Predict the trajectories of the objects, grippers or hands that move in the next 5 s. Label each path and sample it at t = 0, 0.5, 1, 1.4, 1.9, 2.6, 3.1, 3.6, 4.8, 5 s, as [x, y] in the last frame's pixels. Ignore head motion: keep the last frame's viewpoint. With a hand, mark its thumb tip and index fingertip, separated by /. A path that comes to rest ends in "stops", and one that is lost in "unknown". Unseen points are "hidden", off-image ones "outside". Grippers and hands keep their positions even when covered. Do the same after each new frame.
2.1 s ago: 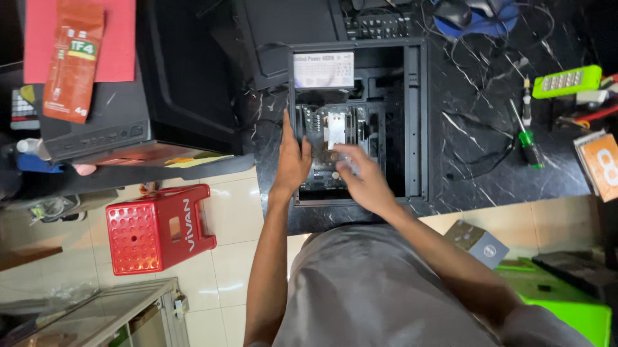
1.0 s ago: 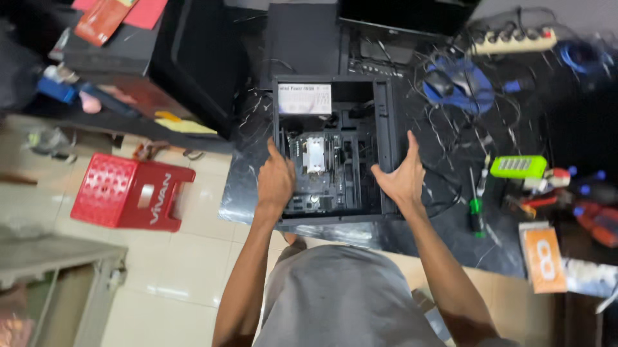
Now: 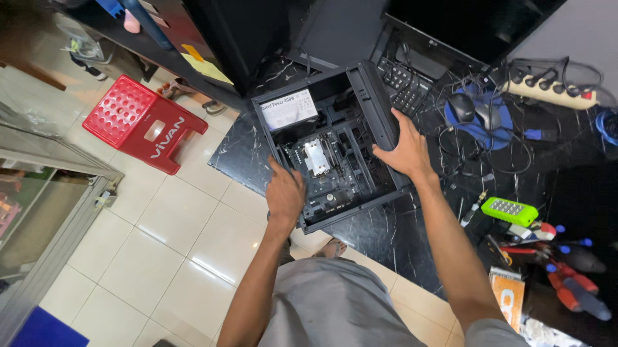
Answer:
green-handled screwdriver: [457, 235] [457, 235] [457, 235] [457, 235] [457, 235] [457, 235] [457, 235] [445, 255] outside outside
left hand: [292, 173]/[271, 157] [297, 176]/[287, 140] [304, 171]/[297, 170] [308, 171]/[304, 160] [320, 166]/[315, 146] [423, 201]/[423, 186] [423, 251]/[421, 239] [441, 236]/[443, 226] outside outside
right hand: [376, 148]/[392, 107] [319, 178]/[320, 165] [286, 187]/[293, 180] [296, 184]/[305, 174] [305, 184]/[323, 171] [425, 214]/[437, 202] [445, 244]/[474, 238] [441, 268]/[457, 249] outside outside

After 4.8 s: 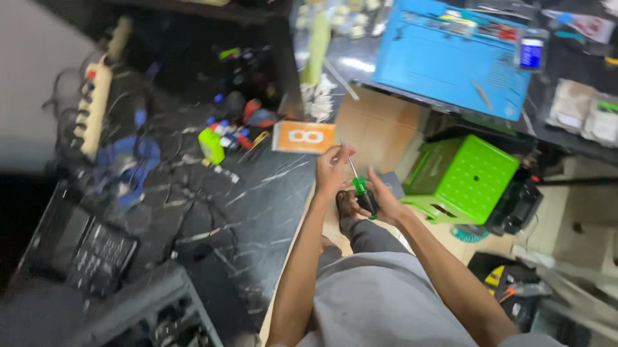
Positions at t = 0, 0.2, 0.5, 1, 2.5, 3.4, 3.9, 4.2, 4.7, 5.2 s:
green-handled screwdriver: [360, 186] [383, 170] [411, 137] [454, 119] [474, 89] [476, 87] [470, 97] [442, 138] [335, 265] [381, 222]
left hand: [348, 146]/[354, 149] [382, 127]/[388, 132] [418, 100]/[420, 103] [474, 79]/[474, 76] [434, 35]/[435, 27] [447, 36]/[451, 33] [440, 46]/[442, 46] [410, 98]/[409, 94] [298, 242]/[297, 235] [347, 206]/[345, 200]
right hand: [370, 165]/[342, 188] [389, 155]/[376, 172] [402, 132]/[413, 139] [448, 115]/[457, 120] [470, 81]/[483, 75] [473, 78]/[481, 77] [466, 88]/[475, 85] [436, 130]/[443, 125] [328, 278]/[333, 272] [369, 225]/[373, 226]

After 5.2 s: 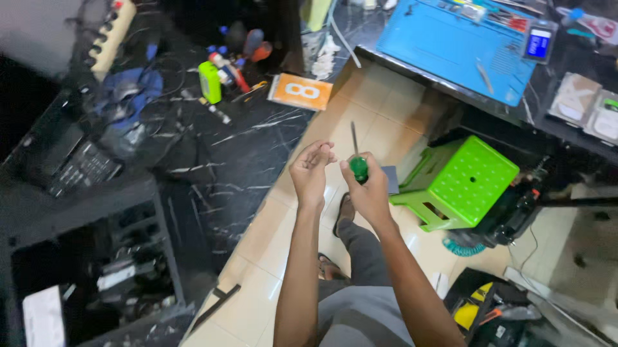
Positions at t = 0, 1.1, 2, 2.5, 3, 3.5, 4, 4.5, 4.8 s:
green-handled screwdriver: [358, 167] [472, 26] [472, 21] [476, 30] [467, 20] [450, 70] [314, 188] [249, 183] [253, 169]
small screw: hidden hidden hidden [441, 27] [433, 25] [430, 56] [277, 179] hidden hidden
left hand: [326, 147]/[326, 141] [455, 12]/[465, 7] [454, 12]/[457, 12] [442, 25]/[442, 31] [433, 23]/[435, 29] [431, 55]/[432, 54] [265, 179]/[266, 172] [224, 203]/[229, 206] [232, 191]/[232, 189]
right hand: [344, 162]/[348, 165] [463, 19]/[467, 15] [462, 15]/[466, 23] [459, 16]/[459, 20] [450, 11]/[451, 13] [431, 58]/[431, 54] [287, 180]/[287, 177] [233, 190]/[239, 188] [246, 176]/[249, 172]

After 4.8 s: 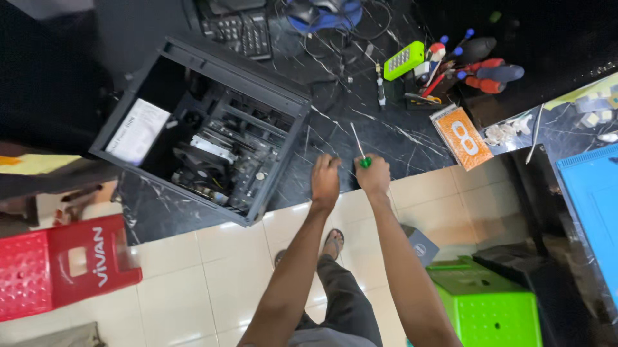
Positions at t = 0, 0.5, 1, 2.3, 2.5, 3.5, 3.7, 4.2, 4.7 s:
green-handled screwdriver: [366, 162] [366, 160] [367, 168] [187, 301] [175, 274] [133, 213] [140, 222] [187, 243] [191, 246]
small screw: hidden hidden hidden [179, 223] [164, 204] [155, 155] [165, 167] [212, 192] [214, 199]
left hand: [339, 165]/[340, 163] [341, 155]/[340, 152] [339, 146]/[332, 144] [173, 219]/[178, 210] [157, 200]/[165, 191] [146, 150]/[171, 149] [157, 164]/[181, 166] [197, 165]/[216, 146] [182, 170]/[201, 157]
right hand: [357, 162]/[360, 160] [352, 161]/[360, 153] [349, 165]/[364, 155] [164, 299]/[167, 273] [152, 273]/[157, 247] [122, 205]/[135, 185] [131, 212]/[148, 196] [179, 232]/[194, 219] [184, 238]/[198, 224]

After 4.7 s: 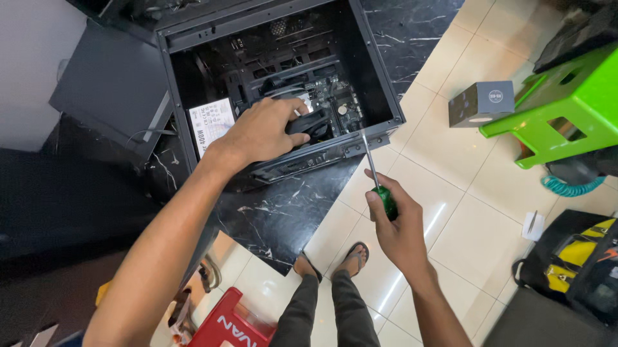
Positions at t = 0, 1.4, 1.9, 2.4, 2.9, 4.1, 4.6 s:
green-handled screwdriver: [382, 196] [351, 101] [355, 106] [353, 108] [352, 111] [332, 120] [336, 118]
black case fan: [309, 126] [301, 135] [305, 136] [305, 136] [306, 136] [296, 147] [292, 148]
small screw: [363, 132] [285, 45] [287, 50] [283, 55] [282, 59] [258, 90] [261, 83]
left hand: [303, 140]/[305, 117] [289, 93]/[313, 97] [308, 88]/[335, 138] [313, 89]/[320, 114] [319, 90]/[323, 122] [323, 111]/[329, 130] [320, 107]/[322, 115]
right hand: [370, 193]/[366, 173] [328, 127]/[344, 111] [331, 130]/[344, 115] [330, 133]/[339, 119] [330, 132]/[336, 119] [321, 147]/[322, 133] [321, 131]/[322, 131]

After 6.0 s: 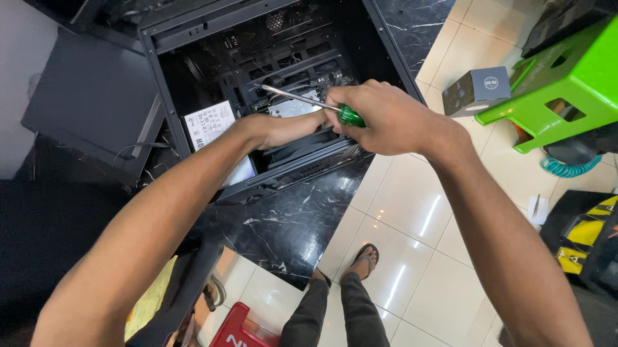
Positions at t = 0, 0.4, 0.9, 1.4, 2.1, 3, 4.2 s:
green-handled screwdriver: [349, 115] [351, 113] [348, 112] [361, 123] [366, 127] [426, 154] [383, 236]
small screw: [260, 86] [264, 82] [260, 84] [278, 91] [284, 94] hidden [354, 168]
left hand: [342, 105]/[338, 119] [339, 97]/[336, 110] [339, 102]/[334, 115] [345, 102]/[345, 111] [353, 112]/[339, 123] [328, 178]/[337, 132] [320, 174]/[329, 127]
right hand: [343, 128]/[334, 126] [340, 129]/[335, 126] [332, 131]/[336, 126] [343, 155]/[350, 135] [348, 155]/[357, 137] [392, 144]/[416, 154] [374, 242]/[371, 206]

